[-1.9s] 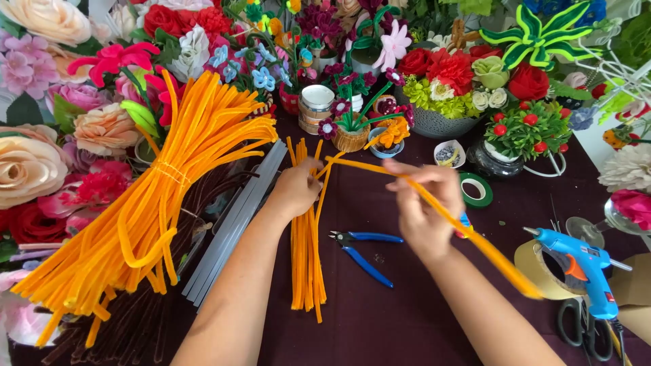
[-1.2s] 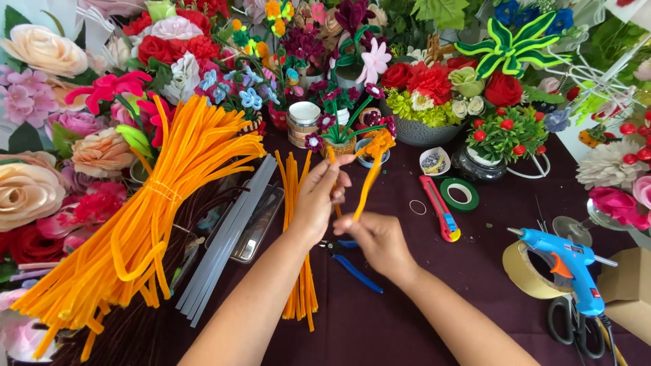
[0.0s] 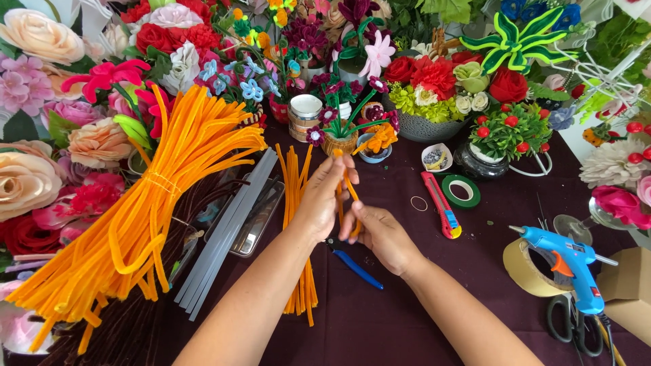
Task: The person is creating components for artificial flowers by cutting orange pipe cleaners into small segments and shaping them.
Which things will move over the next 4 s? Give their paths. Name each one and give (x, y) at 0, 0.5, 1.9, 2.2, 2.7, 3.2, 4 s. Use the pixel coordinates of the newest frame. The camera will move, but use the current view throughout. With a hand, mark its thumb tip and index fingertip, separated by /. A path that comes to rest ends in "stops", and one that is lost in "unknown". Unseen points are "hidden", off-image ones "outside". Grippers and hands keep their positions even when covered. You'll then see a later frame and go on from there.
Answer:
orange pipe cleaner: (347, 193) (337, 188) (338, 198) (338, 198) (335, 195) stops
left hand: (339, 159)/(352, 164) (318, 150)/(329, 157) (313, 152)/(327, 155) (309, 152)/(322, 155) (305, 149)/(315, 156) (296, 145)/(308, 153) (300, 147)/(310, 154)
right hand: (356, 200)/(344, 235) (351, 203)/(339, 225) (351, 207)/(340, 210) (351, 209)/(340, 214) (348, 214)/(337, 212) (355, 206)/(340, 209) (348, 211)/(339, 220)

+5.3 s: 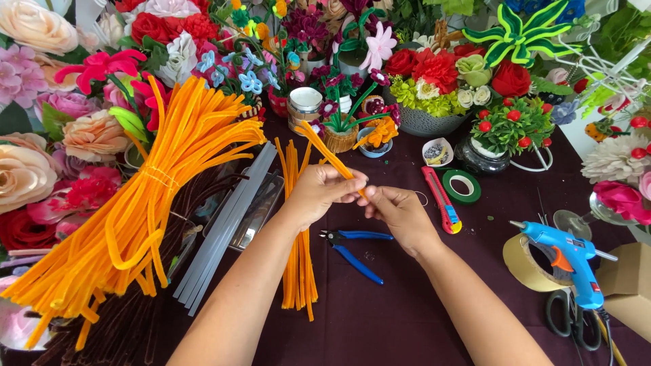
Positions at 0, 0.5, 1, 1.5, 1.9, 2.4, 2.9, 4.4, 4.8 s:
blue-handled wire cutters: (354, 247) (350, 240) (401, 201) (403, 205) (391, 209) (385, 214) (384, 215) (363, 241) (363, 241)
orange pipe cleaner: (334, 161) (303, 147) (340, 164) (355, 178) (337, 153) (351, 159) (355, 162) (354, 155) (362, 179)
left hand: (364, 185)/(364, 176) (334, 153)/(335, 148) (369, 178)/(367, 171) (381, 189)/(380, 183) (354, 164)/(349, 151) (365, 177)/(360, 160) (371, 180)/(367, 164) (371, 185)/(365, 163) (367, 206)/(364, 189)
right hand: (364, 185)/(359, 206) (356, 258)/(358, 224) (384, 203)/(381, 193) (391, 193)/(381, 200) (372, 213)/(371, 201) (368, 218)/(371, 193) (369, 216)/(374, 193) (373, 203)/(371, 196) (404, 190)/(401, 191)

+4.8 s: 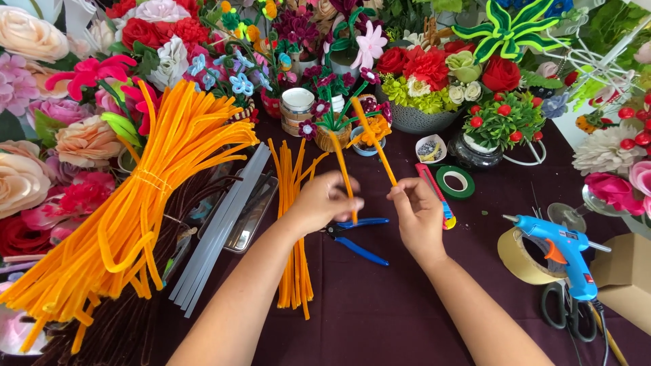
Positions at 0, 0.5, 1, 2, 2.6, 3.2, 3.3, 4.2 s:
orange pipe cleaner: (345, 178) (338, 230) stops
cut orange pipe cleaner length: (374, 142) (339, 165) (340, 164) (368, 182) (369, 183) (365, 190) (364, 190) (361, 181)
left hand: (360, 205)/(357, 188) (346, 163)/(349, 157) (348, 162)/(352, 154) (369, 178)/(376, 168) (365, 177)/(377, 167) (365, 174)/(370, 163) (365, 173)/(370, 163) (375, 185)/(377, 178)
right hand: (396, 188)/(393, 189) (360, 209)/(362, 210) (363, 209)/(359, 212) (369, 201)/(368, 202) (368, 199)/(370, 199) (368, 196)/(368, 200) (371, 195)/(369, 201) (368, 203)/(370, 203)

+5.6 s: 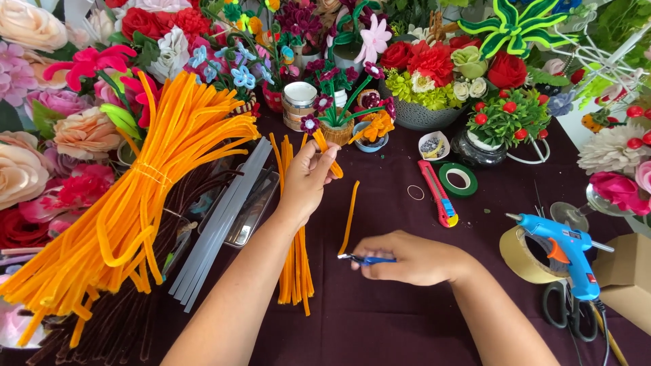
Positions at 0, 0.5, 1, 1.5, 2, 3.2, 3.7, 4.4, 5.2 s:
blue-handled wire cutters: (371, 260) (382, 208) (381, 208) (381, 209) (380, 207) (395, 215) stops
orange pipe cleaner: (349, 219) (349, 219) (349, 219) (349, 219) (349, 219) (347, 211) (347, 188) (356, 221) (352, 188)
cut orange pipe cleaner length: (328, 154) (342, 161) (353, 167) (356, 170) (356, 173) (333, 220) stops
left hand: (334, 151)/(339, 148) (351, 156)/(356, 152) (361, 162)/(365, 158) (366, 168)/(370, 163) (368, 167)/(370, 164) (362, 194)/(357, 193) (356, 178)/(358, 174) (376, 211)/(381, 208) (355, 170)/(359, 166)
right hand: (362, 272)/(356, 269) (370, 211)/(371, 194) (367, 208)/(372, 188) (371, 209)/(377, 195) (375, 206)/(381, 198) (354, 225)/(349, 227) (336, 252)/(337, 240) (394, 181)/(388, 185) (353, 224)/(349, 212)

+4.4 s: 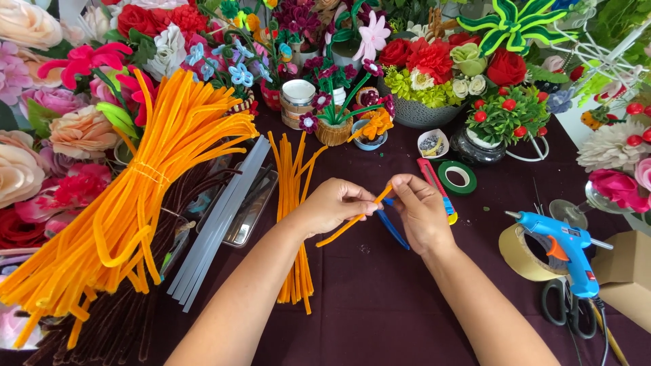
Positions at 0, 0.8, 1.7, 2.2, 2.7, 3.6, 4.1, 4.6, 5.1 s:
orange pipe cleaner: (356, 218) (353, 183) (363, 199) (375, 189) (372, 193) (362, 187) (362, 185) (361, 181) (359, 178)
left hand: (375, 208)/(380, 204) (354, 166)/(358, 163) (367, 178)/(370, 166) (374, 179)/(381, 173) (377, 179)/(380, 177) (367, 168)/(370, 166) (366, 167)/(368, 167) (370, 169)/(372, 169) (372, 180)/(370, 171)
right hand: (394, 178)/(388, 182) (352, 221)/(349, 209) (358, 216)/(353, 208) (370, 191)/(370, 196) (366, 195)/(366, 199) (364, 193)/(362, 192) (363, 197)/(358, 191) (365, 197)/(362, 189) (368, 196)/(364, 197)

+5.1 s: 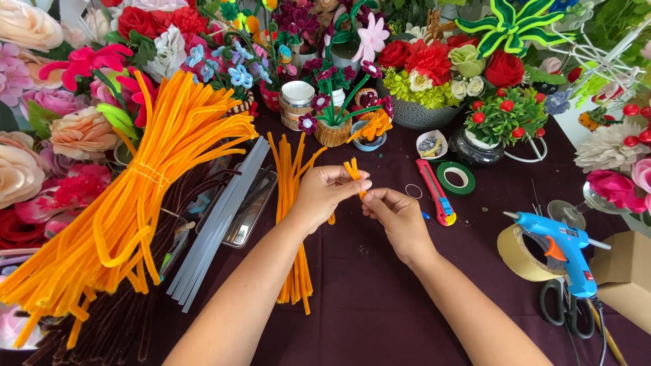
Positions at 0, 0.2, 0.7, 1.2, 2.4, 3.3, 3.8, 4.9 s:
blue-handled wire cutters: (423, 214) (423, 214) (423, 214) (383, 200) (380, 210) (373, 219) stops
orange pipe cleaner: (357, 179) (355, 178) (348, 171) (337, 161) (355, 177) (353, 176) (365, 177) (353, 189)
short orange pipe cleaner segment: hidden hidden hidden hidden hidden (344, 177) (349, 209) (349, 209)
left hand: (370, 181)/(368, 172) (371, 186)/(369, 175) (358, 171)/(360, 164) (346, 161)/(351, 155) (363, 174)/(369, 173) (363, 176)/(363, 175) (365, 175)/(357, 165) (352, 166)/(353, 163)
right hand: (366, 197)/(362, 198) (368, 195)/(365, 196) (370, 219)/(381, 188) (387, 211)/(395, 194) (370, 208)/(369, 196) (366, 195)/(367, 188) (373, 194)/(371, 195) (360, 205)/(356, 211)

